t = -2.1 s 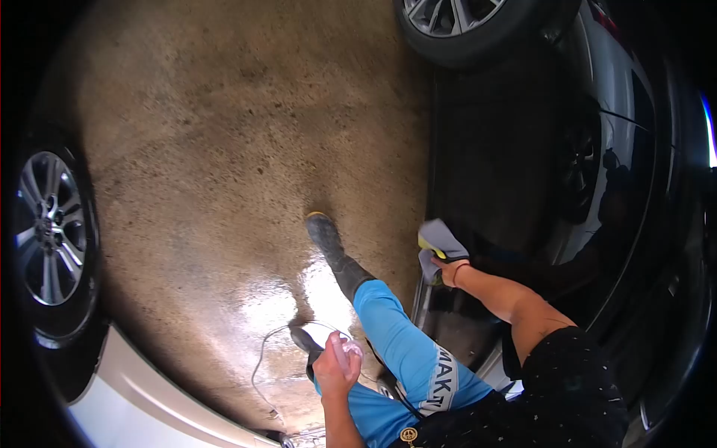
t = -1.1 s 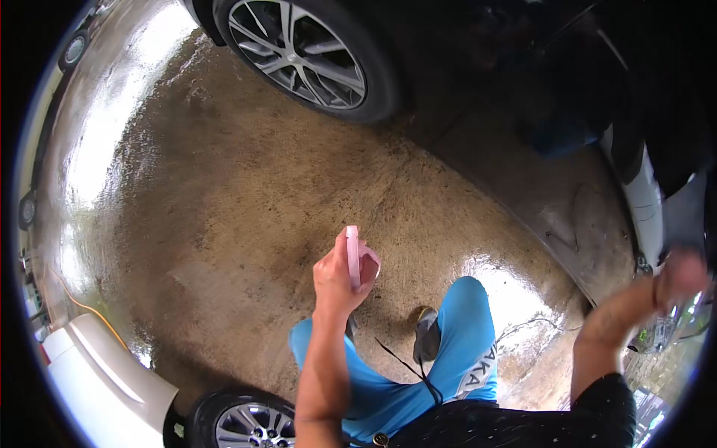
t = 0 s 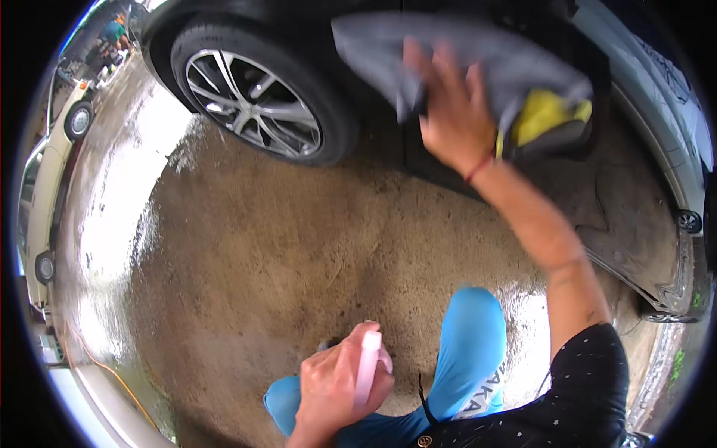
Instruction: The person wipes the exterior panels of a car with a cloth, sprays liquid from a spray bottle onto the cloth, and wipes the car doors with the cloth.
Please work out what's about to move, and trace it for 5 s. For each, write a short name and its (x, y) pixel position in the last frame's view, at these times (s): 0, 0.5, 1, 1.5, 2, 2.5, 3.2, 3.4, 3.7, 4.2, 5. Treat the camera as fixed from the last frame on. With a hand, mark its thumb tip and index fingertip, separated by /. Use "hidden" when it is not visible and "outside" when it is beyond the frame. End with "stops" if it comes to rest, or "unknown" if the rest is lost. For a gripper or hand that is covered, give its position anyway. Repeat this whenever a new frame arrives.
gray and yellow microfiber cloth: (465, 81) (383, 7) outside outside hidden hidden outside hidden outside hidden hidden
pink spray bottle: (372, 363) (338, 288) (349, 246) (319, 240) (292, 222) (401, 254) (352, 252) (341, 245) (364, 242) (416, 257) (432, 271)
left hand: (379, 362)/(372, 327) (347, 282)/(341, 251) (355, 234)/(355, 207) (328, 222)/(330, 198) (293, 199)/(294, 171) (412, 238)/(418, 208) (367, 232)/(367, 202) (358, 231)/(357, 203) (386, 232)/(387, 203) (433, 251)/(438, 230) (438, 267)/(438, 252)
right hand: (423, 116)/(407, 75) (408, 98)/(369, 61) outside outside unknown

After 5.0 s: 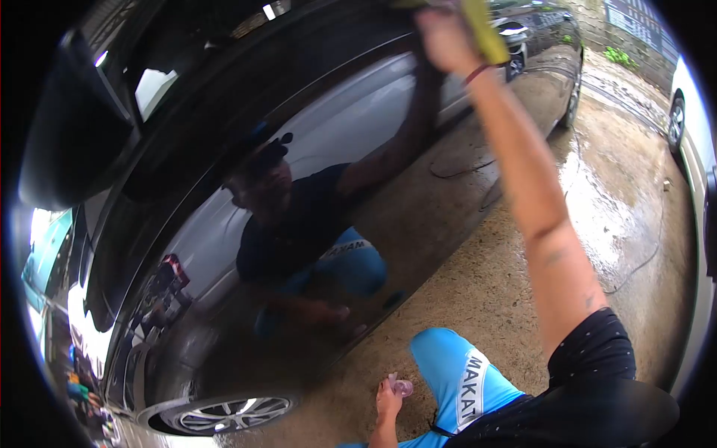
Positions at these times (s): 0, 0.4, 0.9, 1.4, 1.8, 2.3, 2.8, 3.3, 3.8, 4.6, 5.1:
gray and yellow microfiber cloth: (473, 22) (195, 231) (294, 201) (220, 371) (228, 368) (295, 376) (195, 354) (140, 371) (119, 376) (289, 290) (354, 212)
pink spray bottle: (400, 386) (401, 387) (393, 389) (392, 389) (390, 394) (380, 411) (373, 414) (370, 412) (377, 411) (393, 390) (390, 394)
left hand: (399, 382)/(391, 376) (402, 381)/(393, 376) (393, 388)/(387, 382) (393, 395)/(390, 382) (392, 400)/(385, 390) (370, 403)/(353, 398) (364, 411)/(353, 407) (362, 409)/(353, 404) (367, 408)/(359, 401) (401, 389)/(392, 375) (394, 395)/(384, 386)
right hand: (406, 22)/(400, 9) (188, 276)/(159, 242) (286, 241)/(270, 196) (223, 375)/(185, 382) (235, 371)/(195, 379) (303, 386)/(275, 378) (214, 369)/(196, 341) (151, 384)/(138, 374) (138, 409)/(119, 398) (304, 302)/(272, 293) (343, 248)/(345, 214)

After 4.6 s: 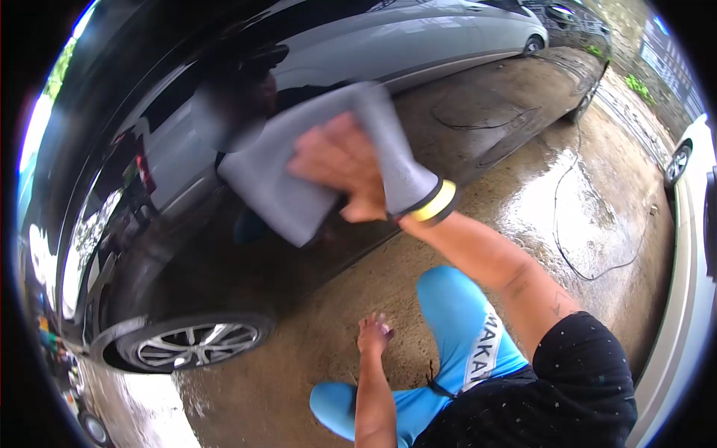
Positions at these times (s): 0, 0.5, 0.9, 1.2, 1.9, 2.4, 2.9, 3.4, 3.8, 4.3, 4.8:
gray and yellow microfiber cloth: (330, 159) (458, 73) (409, 19) (71, 255) (60, 260) (57, 181) (69, 349) (60, 341) (240, 304) (184, 255) (84, 280)
pink spray bottle: (383, 329) (379, 333) (378, 345) (347, 428) hidden hidden hidden hidden hidden hidden hidden
left hand: (392, 329)/(383, 312) (384, 335)/(374, 323) (381, 346)/(371, 338) (352, 427)/(339, 421) unknown
right hand: (340, 182)/(311, 153) (430, 111)/(441, 75) (355, 53)/(370, 12) (101, 304)/(59, 281) (48, 234)/(75, 217) (53, 174)/(97, 147) (62, 346)/(65, 333) (51, 326)/(52, 312) (193, 276)/(214, 263) (136, 241)/(181, 215) (59, 247)/(86, 214)

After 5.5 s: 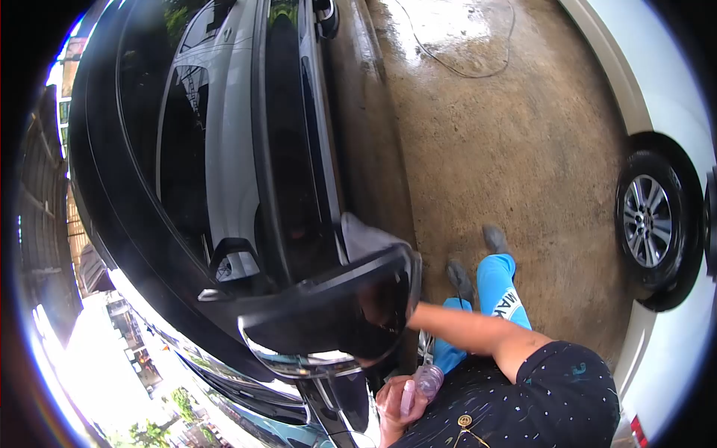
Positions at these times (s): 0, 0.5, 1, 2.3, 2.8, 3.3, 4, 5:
gray and yellow microfiber cloth: (372, 241) (295, 119) (309, 110) (282, 84) outside outside outside outside
pink spray bottle: (422, 385) (463, 306) (467, 336) (449, 229) (369, 1) outside outside outside
left hand: (418, 388)/(413, 380) (468, 298)/(450, 281) (483, 339)/(446, 322) (452, 225)/(434, 223) (370, 0)/(355, 5) outside outside outside
right hand: (355, 289)/(352, 260) (297, 145)/(289, 122) (298, 155)/(301, 117) (262, 102)/(260, 68) outside outside outside outside

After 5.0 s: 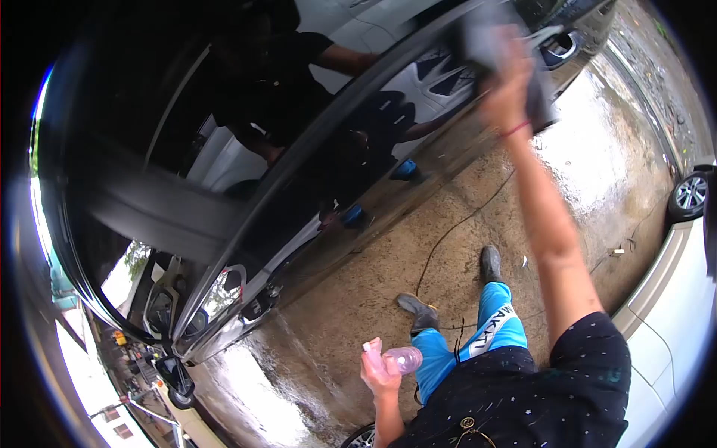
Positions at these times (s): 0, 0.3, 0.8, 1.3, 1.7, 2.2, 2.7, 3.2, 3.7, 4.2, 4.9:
gray and yellow microfiber cloth: (506, 67) (325, 207) (550, 26) (595, 7) (603, 78) (396, 213) (525, 114) (523, 127) (489, 142) (500, 152) (465, 177)
pink spray bottle: (395, 360) (360, 370) (412, 343) (540, 238) (554, 213) (426, 299) (429, 249) stops
left hand: (385, 353)/(376, 343) (354, 362)/(346, 351) (410, 329)/(400, 321) (546, 220)/(535, 199) (562, 198)/(558, 171) (424, 285)/(420, 274) (428, 242)/(419, 234) (437, 241)/(428, 235) (433, 245)/(426, 240) (421, 254)/(414, 251) (400, 269)/(394, 267)
right hand: (478, 75)/(482, 42) (310, 228)/(317, 195) (526, 33)/outside (578, 3)/outside (622, 81)/(599, 68) (391, 240)/(381, 211) (498, 123)/(505, 108) (497, 138)/(506, 124) (468, 156)/(465, 148) (489, 150)/(481, 143) (436, 177)/(446, 161)

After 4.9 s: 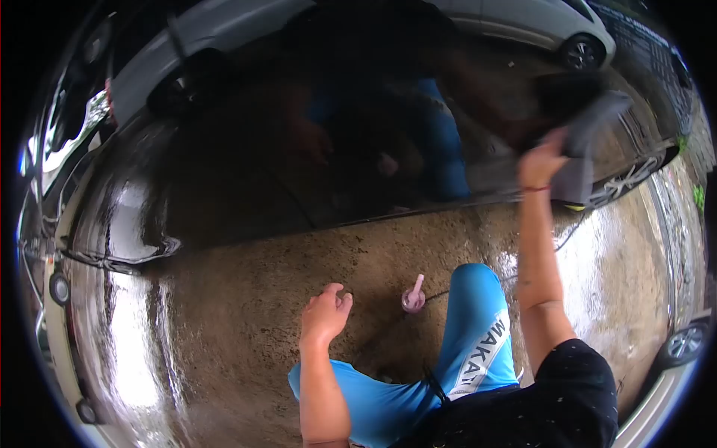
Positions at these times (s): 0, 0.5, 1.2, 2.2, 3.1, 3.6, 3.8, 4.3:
gray and yellow microfiber cloth: (580, 146) (448, 51) (667, 74) (679, 139) (306, 34) (656, 102) (629, 33) (605, 21)
left hand: (348, 294)/(339, 286) (357, 280)/(350, 274) (390, 265)/(384, 262) (396, 281)/(389, 286) (402, 263)/(399, 266) (380, 216)/(336, 167) (407, 118)/(340, 24) (394, 248)/(339, 186)
right hand: (528, 124)/(556, 104) (485, 49)/(502, 11) (638, 37)/(632, 31) (673, 114)/(676, 115) (224, 143)/(146, 45) (643, 86)/(652, 74) (591, 23)/outside outside

